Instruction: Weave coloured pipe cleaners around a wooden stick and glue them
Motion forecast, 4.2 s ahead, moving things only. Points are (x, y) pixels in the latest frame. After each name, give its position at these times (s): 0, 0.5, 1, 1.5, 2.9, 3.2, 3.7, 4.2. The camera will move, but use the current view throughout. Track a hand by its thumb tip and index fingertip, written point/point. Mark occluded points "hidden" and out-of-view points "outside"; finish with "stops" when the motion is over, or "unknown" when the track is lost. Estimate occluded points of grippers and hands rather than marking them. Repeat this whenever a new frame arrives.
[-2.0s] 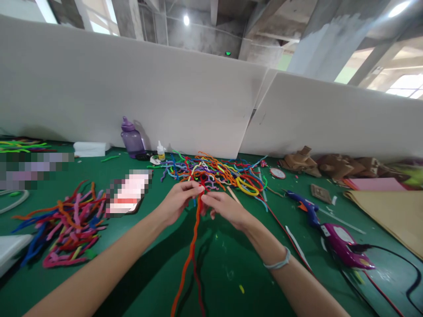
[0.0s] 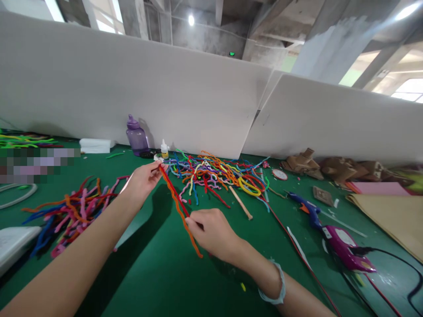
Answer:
bunch of red and orange pipe cleaners: (180, 208) (163, 202) (153, 213) (199, 237) (147, 194) (156, 204) (197, 239) (200, 238)
right hand: (188, 221)/(199, 234) (178, 239)/(195, 250) (185, 233)/(198, 250) (194, 204)/(192, 218) (152, 294)/outside (178, 225)/(183, 243) (192, 203)/(190, 224) (196, 204)/(195, 223)

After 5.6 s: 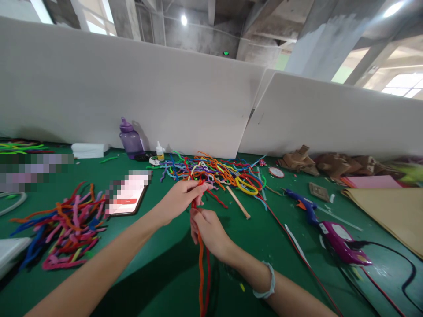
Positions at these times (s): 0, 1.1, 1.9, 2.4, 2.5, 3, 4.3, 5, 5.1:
bunch of red and orange pipe cleaners: (202, 245) (153, 221) (134, 212) (144, 220) (146, 224) (165, 238) (195, 182) (182, 221) (179, 224)
purple pipe cleaner: hidden hidden hidden (234, 133) (242, 135) (215, 230) (245, 228) (227, 231) (226, 231)
left hand: (209, 185)/(203, 203) (136, 156)/(131, 155) (128, 143)/(121, 141) (154, 152)/(152, 152) (160, 155)/(160, 156) (195, 170)/(201, 176) (197, 186)/(194, 195) (200, 174)/(209, 171) (200, 175)/(211, 173)
right hand: (190, 210)/(195, 225) (167, 262)/(168, 290) (209, 172)/(208, 172) (246, 111)/(240, 114) (247, 109)/(242, 110) (202, 172)/(206, 172) (204, 197)/(206, 198) (195, 181)/(197, 188) (195, 181)/(196, 189)

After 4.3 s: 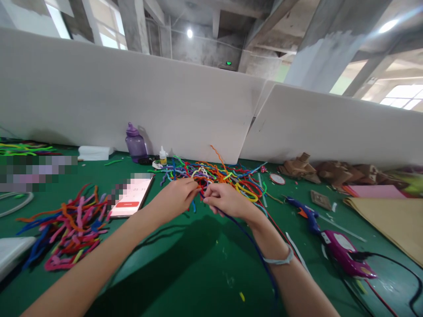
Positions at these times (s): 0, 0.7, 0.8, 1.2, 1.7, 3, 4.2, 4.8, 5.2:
bunch of red and orange pipe cleaners: (198, 187) (184, 225) (181, 228) (178, 226) (177, 234) (182, 228) (153, 196) (147, 206) (148, 204)
purple pipe cleaner: (246, 233) (228, 236) (227, 236) (215, 228) (211, 243) (189, 236) (156, 194) (151, 202) (152, 202)
left hand: (199, 190)/(196, 199) (202, 179)/(211, 176) (203, 180)/(213, 178) (203, 181)/(208, 189) (209, 192)/(207, 206) (173, 168)/(173, 169) (117, 149)/(112, 145) (122, 148)/(116, 145) (130, 149)/(126, 146)
right hand: (205, 201)/(207, 202) (198, 185)/(199, 193) (198, 186)/(199, 193) (206, 186)/(206, 189) (206, 186)/(206, 191) (176, 203)/(178, 228) (181, 209)/(188, 228) (177, 213)/(188, 231) (164, 223)/(173, 254)

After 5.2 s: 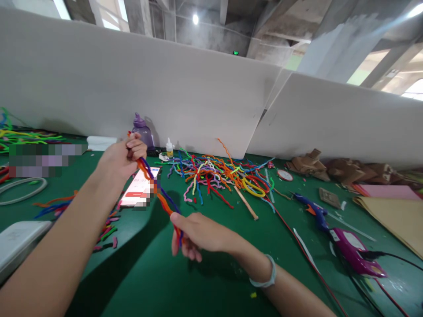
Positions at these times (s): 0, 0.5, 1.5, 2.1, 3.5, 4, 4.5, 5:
bunch of red and orange pipe cleaners: (159, 194) (186, 228) (201, 219) (183, 229) (165, 190) (182, 229) (175, 225) (163, 205)
purple pipe cleaner: (163, 192) (191, 231) (209, 225) (193, 231) (164, 201) (191, 231) (183, 225) (170, 205)
left hand: (139, 138)/(135, 135) (197, 158)/(201, 162) (191, 157)/(196, 160) (193, 155)/(197, 161) (154, 142)/(155, 145) (197, 162)/(201, 166) (183, 159)/(184, 158) (159, 147)/(158, 143)
right hand: (175, 213)/(184, 243) (183, 200)/(191, 209) (192, 192)/(182, 212) (187, 218)/(189, 236) (184, 294)/outside (176, 211)/(170, 230) (177, 233)/(162, 239) (168, 229)/(154, 239)

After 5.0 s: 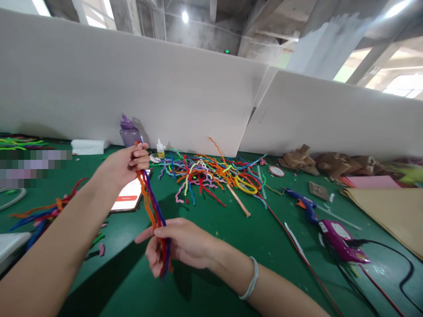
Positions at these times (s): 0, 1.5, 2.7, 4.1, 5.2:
bunch of red and orange pipe cleaners: (150, 209) (162, 230) (166, 232) stops
purple pipe cleaner: (157, 209) (168, 228) (172, 233) stops
left hand: (145, 150)/(144, 145) (203, 181)/(200, 190) (211, 183)/(202, 195) (215, 196)/(199, 195) (217, 199)/(195, 195)
right hand: (155, 233)/(139, 245) (206, 187)/(205, 193) (215, 166)/(212, 169) stops

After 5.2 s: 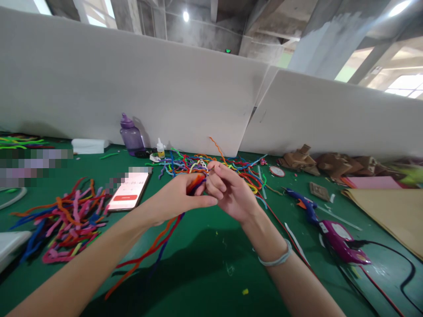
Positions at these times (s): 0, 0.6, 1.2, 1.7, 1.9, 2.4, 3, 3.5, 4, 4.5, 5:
bunch of red and orange pipe cleaners: (166, 232) (164, 231) (164, 231) (162, 232) (163, 232) (164, 232) (166, 230) (164, 231) (165, 231) (165, 233) (180, 236)
purple pipe cleaner: (170, 234) (167, 234) (166, 236) (165, 236) (165, 236) (167, 236) (169, 234) (167, 236) (168, 236) (167, 237) (186, 234)
left hand: (217, 199)/(195, 195) (214, 188)/(204, 196) (216, 195)/(195, 196) (216, 199)/(196, 197) (217, 198)/(195, 197) (218, 197)/(195, 196) (211, 183)/(197, 198) (212, 198)/(197, 196) (217, 194)/(196, 196) (213, 202)/(197, 197) (219, 189)/(206, 200)
right hand: (216, 167)/(211, 169) (215, 166)/(210, 170) (215, 167)/(210, 170) (215, 168)/(212, 170) (215, 168)/(211, 169) (215, 169)/(211, 170) (215, 168)/(210, 171) (216, 168)/(211, 171) (214, 169)/(210, 171) (217, 165)/(208, 170) (205, 177)/(210, 184)

